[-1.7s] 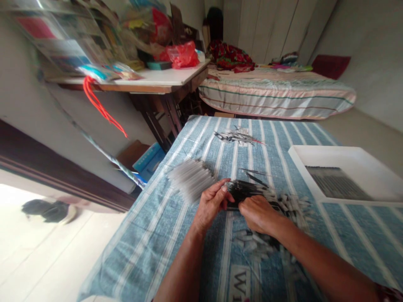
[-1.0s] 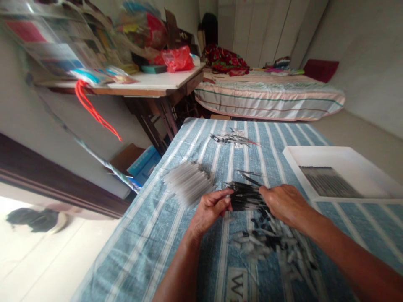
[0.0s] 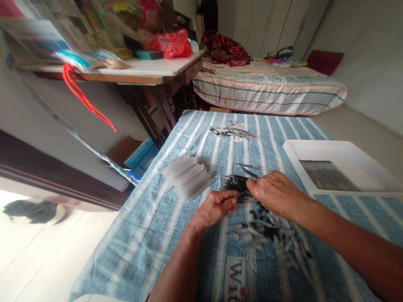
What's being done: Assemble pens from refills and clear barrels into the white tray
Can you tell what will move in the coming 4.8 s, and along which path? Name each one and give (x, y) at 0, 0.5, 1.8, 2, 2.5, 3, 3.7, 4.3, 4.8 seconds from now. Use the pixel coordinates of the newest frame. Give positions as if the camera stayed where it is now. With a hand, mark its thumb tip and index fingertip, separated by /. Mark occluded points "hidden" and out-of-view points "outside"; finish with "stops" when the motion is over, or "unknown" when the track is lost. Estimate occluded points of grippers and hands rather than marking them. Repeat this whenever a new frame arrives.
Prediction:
clear pen barrel: (234, 200) (226, 193) (235, 201) (234, 201) (235, 201) (236, 202) (236, 203) (235, 204) (235, 206)
left hand: (238, 201)/(243, 197) (231, 192)/(236, 187) (242, 202)/(246, 196) (242, 201)/(247, 198) (243, 201)/(245, 206) (243, 204)/(242, 202) (243, 206)/(239, 204) (243, 207)/(240, 206) (244, 209)/(241, 208)
right hand: (258, 190)/(254, 192) (249, 202)/(250, 206) (246, 195)/(245, 198) (245, 195)/(244, 198) (243, 197)/(242, 201) (243, 201)/(241, 202) (241, 200)/(241, 201) (239, 199)/(246, 210) (239, 200)/(247, 212)

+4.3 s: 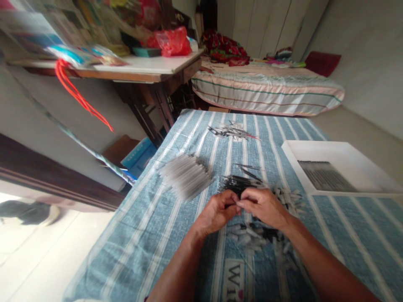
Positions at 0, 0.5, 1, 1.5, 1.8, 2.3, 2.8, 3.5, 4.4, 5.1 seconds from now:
clear pen barrel: (234, 206) (234, 207) (235, 205) (235, 205) (235, 205) (234, 198) (229, 194) (225, 195) (227, 193) (229, 195)
black pen refill: hidden hidden hidden hidden hidden hidden (254, 215) (250, 210) (245, 206) (235, 199)
left hand: (242, 208)/(239, 207) (243, 211)/(240, 209) (243, 211)/(244, 208) (240, 209)/(239, 211) (238, 209)/(235, 210) (238, 203)/(232, 207) (234, 193)/(227, 198) (219, 183)/(216, 184) (219, 182)/(216, 184) (222, 183)/(220, 186)
right hand: (238, 200)/(245, 211) (238, 201)/(246, 213) (239, 199)/(252, 213) (239, 196)/(249, 213) (238, 196)/(249, 213) (249, 231)/(253, 230) (251, 220)/(254, 223) (254, 211)/(256, 210) (248, 212)/(251, 210) (247, 213)/(245, 212)

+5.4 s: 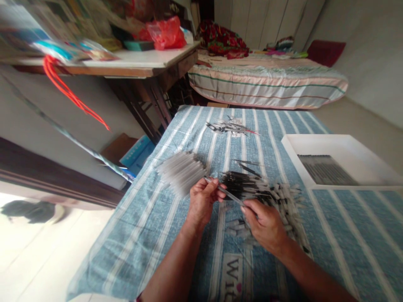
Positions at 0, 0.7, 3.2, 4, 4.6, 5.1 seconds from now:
clear pen barrel: (226, 192) (223, 188) (340, 170) hidden hidden hidden
black pen refill: (229, 195) (225, 190) (340, 170) hidden hidden hidden
left hand: (220, 180)/(218, 183) (222, 178)/(219, 181) (233, 183)/(230, 187) (215, 180)/(215, 184) (202, 184)/(205, 185) (204, 188)/(205, 189)
right hand: (246, 208)/(241, 211) (234, 202)/(236, 206) (349, 168)/(352, 172) (256, 202)/(259, 208) (245, 202)/(245, 205) (248, 191)/(250, 195)

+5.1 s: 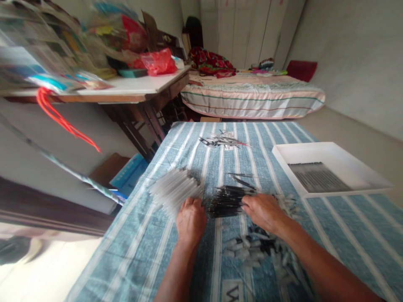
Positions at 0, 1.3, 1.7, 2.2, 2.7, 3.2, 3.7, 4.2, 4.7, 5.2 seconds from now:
clear pen barrel: (196, 198) (203, 201) (211, 201) (214, 200) (218, 203) (226, 207) (228, 210) (225, 195) (218, 201) (220, 203)
left hand: (200, 207)/(201, 208) (207, 204)/(209, 206) (215, 205)/(216, 201) (217, 205)/(215, 206) (221, 208)/(221, 206) (224, 217)/(228, 219) (226, 218)/(230, 219) (222, 208)/(222, 208) (220, 207)/(220, 196) (223, 209)/(223, 199)
right hand: (245, 207)/(247, 210) (250, 184)/(248, 186) (242, 192)/(245, 195) (244, 191)/(245, 195) (245, 192)/(244, 196) (246, 196)/(244, 200) (245, 198)/(242, 202) (237, 199)/(234, 200) (256, 207)/(258, 211) (230, 230)/(229, 233)

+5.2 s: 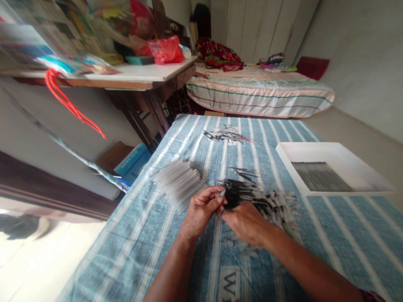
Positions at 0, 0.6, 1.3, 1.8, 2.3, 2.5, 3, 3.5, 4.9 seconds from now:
clear pen barrel: (222, 194) (220, 195) (223, 197) (228, 204) (230, 207) (229, 207) (230, 209) (231, 211) (231, 213)
small grey pen cap: hidden hidden (248, 219) (245, 208) (236, 207) (236, 207) (235, 209) (235, 210) hidden
left hand: (224, 199)/(225, 190) (223, 198)/(223, 190) (227, 202)/(227, 195) (231, 209)/(233, 202) (233, 212)/(235, 204) (234, 213)/(235, 206) (235, 214)/(237, 215) (234, 218)/(236, 216) (236, 219)/(236, 217)
right hand: (230, 221)/(228, 223) (229, 214)/(226, 216) (251, 221)/(254, 225) (246, 210)/(245, 209) (239, 205)/(239, 203) (238, 205)/(238, 204) (237, 207)/(237, 207) (237, 208)/(241, 218) (235, 207)/(244, 218)

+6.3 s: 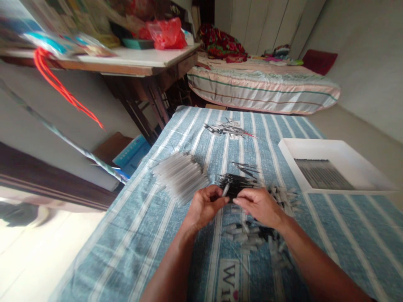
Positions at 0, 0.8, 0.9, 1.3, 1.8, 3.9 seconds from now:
clear pen barrel: (225, 192) (208, 189) (208, 189) (213, 193) (215, 192) hidden
black pen refill: hidden (242, 209) (240, 210) (234, 209) (221, 198) hidden
left hand: (230, 200)/(223, 203) (209, 181)/(206, 181) (209, 181)/(205, 182) (211, 182)/(207, 184) (215, 183)/(213, 187) unknown
right hand: (234, 200)/(239, 209) (242, 213)/(239, 211) (243, 212)/(240, 210) (237, 213)/(236, 211) (231, 210)/(231, 207) unknown

